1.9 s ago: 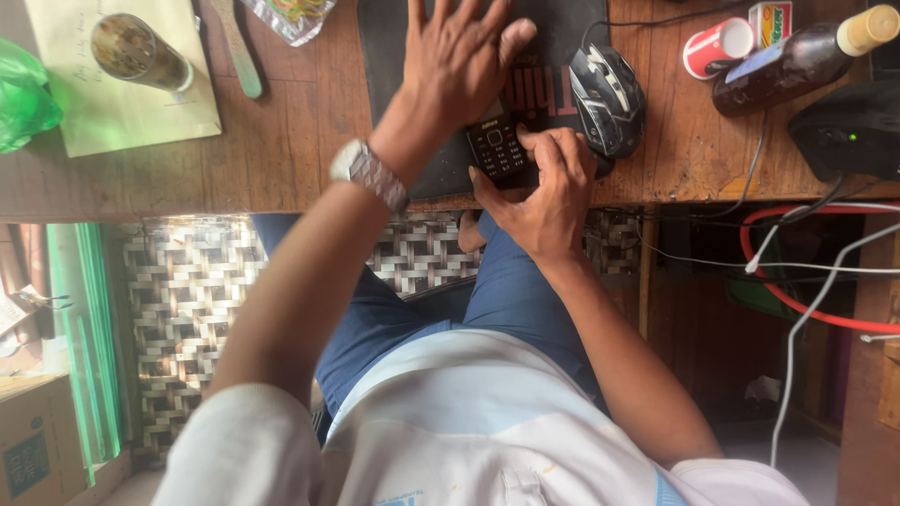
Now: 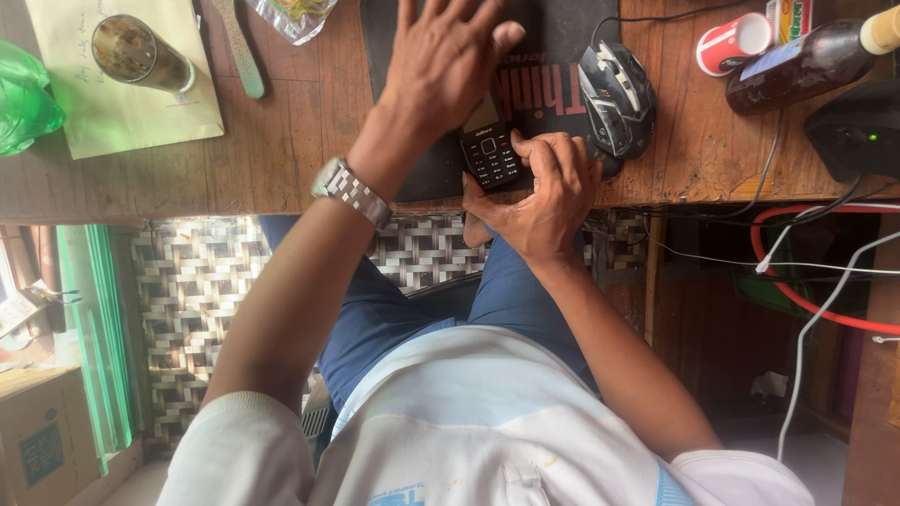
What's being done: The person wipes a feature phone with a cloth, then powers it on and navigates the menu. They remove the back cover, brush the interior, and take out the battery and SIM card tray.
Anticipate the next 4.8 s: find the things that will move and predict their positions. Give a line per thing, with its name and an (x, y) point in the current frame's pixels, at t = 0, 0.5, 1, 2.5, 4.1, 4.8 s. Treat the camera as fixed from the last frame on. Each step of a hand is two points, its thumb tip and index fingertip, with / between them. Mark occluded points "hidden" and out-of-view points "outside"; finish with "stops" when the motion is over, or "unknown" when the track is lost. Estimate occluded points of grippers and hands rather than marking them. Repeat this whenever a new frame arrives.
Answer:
black feature phone: (487, 135) (493, 144) (491, 130) (485, 128) (487, 121) (487, 115)
right hand: (454, 184)/(514, 150) (466, 184)/(521, 160) (464, 176)/(519, 148) (489, 202)/(516, 135) (798, 44)/outside (732, 27)/outside

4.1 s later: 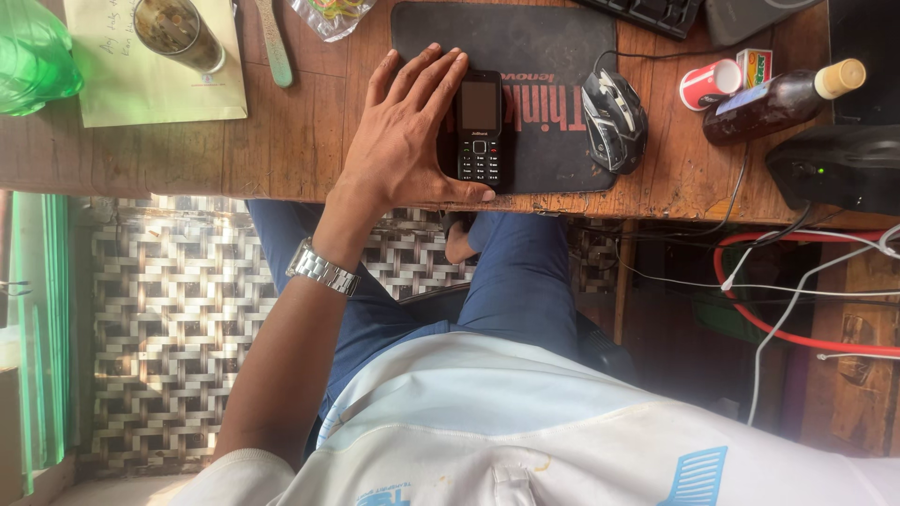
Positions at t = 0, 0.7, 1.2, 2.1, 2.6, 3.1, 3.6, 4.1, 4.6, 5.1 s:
black feature phone: (480, 132) (479, 126) (445, 148) (429, 168) (437, 153) (424, 169) (437, 145) (415, 179) (430, 157) (451, 125)
brown cloth: hidden (689, 52) (485, 96) (462, 120) (474, 100) (463, 119) (473, 84) (445, 111) (467, 108) (572, 166)
left hand: (492, 210)/(459, 53) (507, 191)/(444, 74) (461, 169)/(435, 116) (459, 176)/(440, 127) (453, 173)/(427, 130) (457, 177)/(434, 125) (453, 167)/(426, 119) (459, 179)/(432, 131) (456, 173)/(422, 126) (455, 167)/(421, 111)
right hand: (781, 65)/outside (720, 49)/(737, 7) (469, 149)/(480, 77) (491, 173)/(458, 118) (487, 150)/(470, 91) (491, 167)/(457, 116) (480, 134)/(468, 75) (466, 173)/(436, 112) (494, 150)/(463, 94) (612, 207)/(608, 194)

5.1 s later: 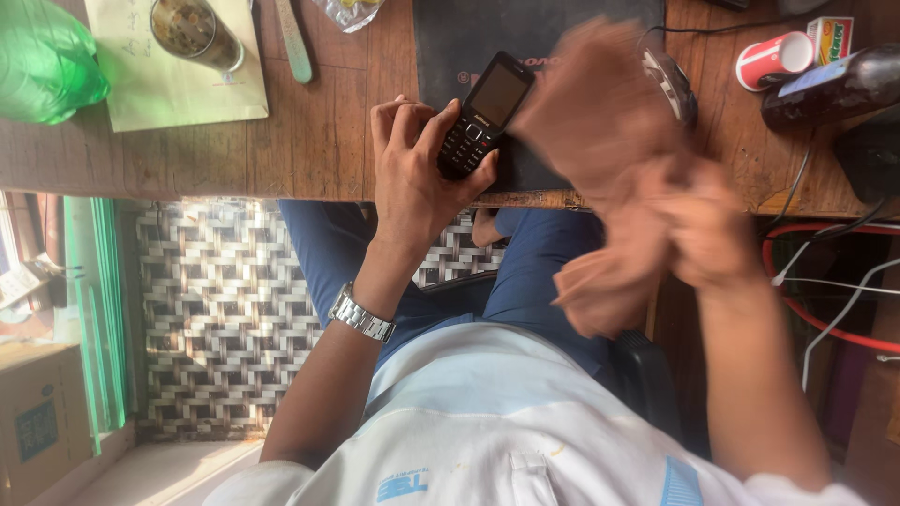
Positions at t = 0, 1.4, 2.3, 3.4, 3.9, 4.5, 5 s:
black feature phone: (484, 118) hidden (485, 114) (484, 117) (496, 124) (512, 124) (516, 124)
brown cloth: (612, 155) (489, 111) hidden hidden hidden hidden hidden
left hand: (488, 161)/(452, 105) (497, 164)/(461, 114) (493, 151)/(450, 101) (497, 152)/(449, 107) (486, 172)/(459, 128) (478, 180)/(484, 134) (481, 185)/(489, 139)
right hand: (655, 197)/(652, 184) (525, 167)/(484, 124) (846, 198)/(867, 155) unknown

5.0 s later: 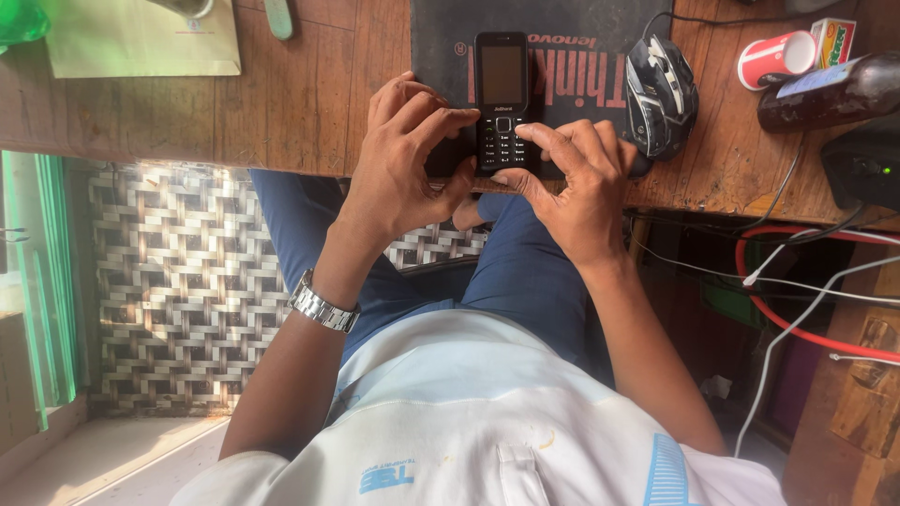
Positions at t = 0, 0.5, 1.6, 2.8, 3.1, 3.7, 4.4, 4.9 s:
left hand: (465, 167)/(474, 120) (464, 166)/(474, 123) (494, 187)/(471, 126) (491, 197)/(468, 132) (492, 198)/(469, 133) (492, 196)/(468, 132) stops

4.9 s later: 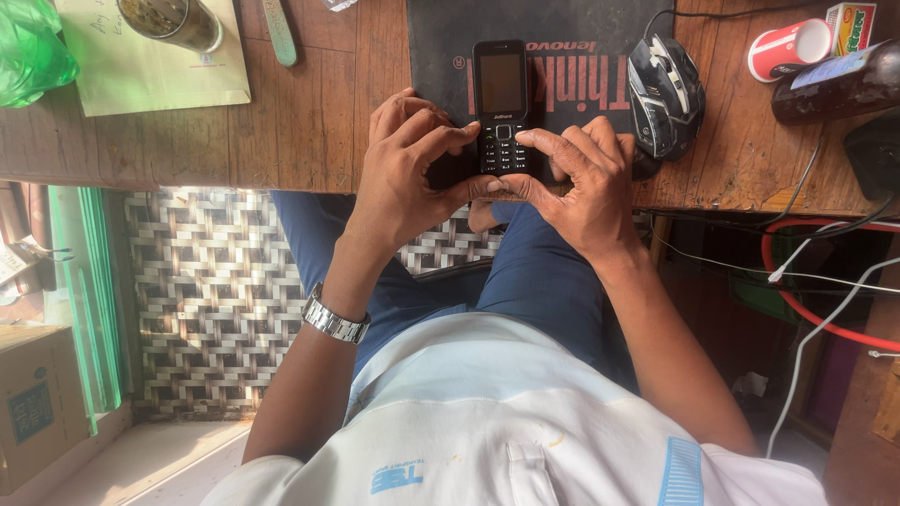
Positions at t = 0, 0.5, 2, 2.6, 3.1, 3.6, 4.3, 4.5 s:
black feature phone: (503, 112) (504, 111) (504, 111) (500, 126) stops
left hand: (495, 194)/(474, 134) (497, 192)/(476, 133) (456, 137)/(468, 43) (496, 60)/(475, 55) (487, 54)/(485, 52) stops
right hand: (500, 185)/(517, 142) (501, 183)/(518, 141) (497, 197)/(556, 24) (494, 208)/(540, 45) (499, 214)/(543, 48) (497, 219)/(540, 52) (498, 217)/(535, 53) (498, 220)/(531, 57)

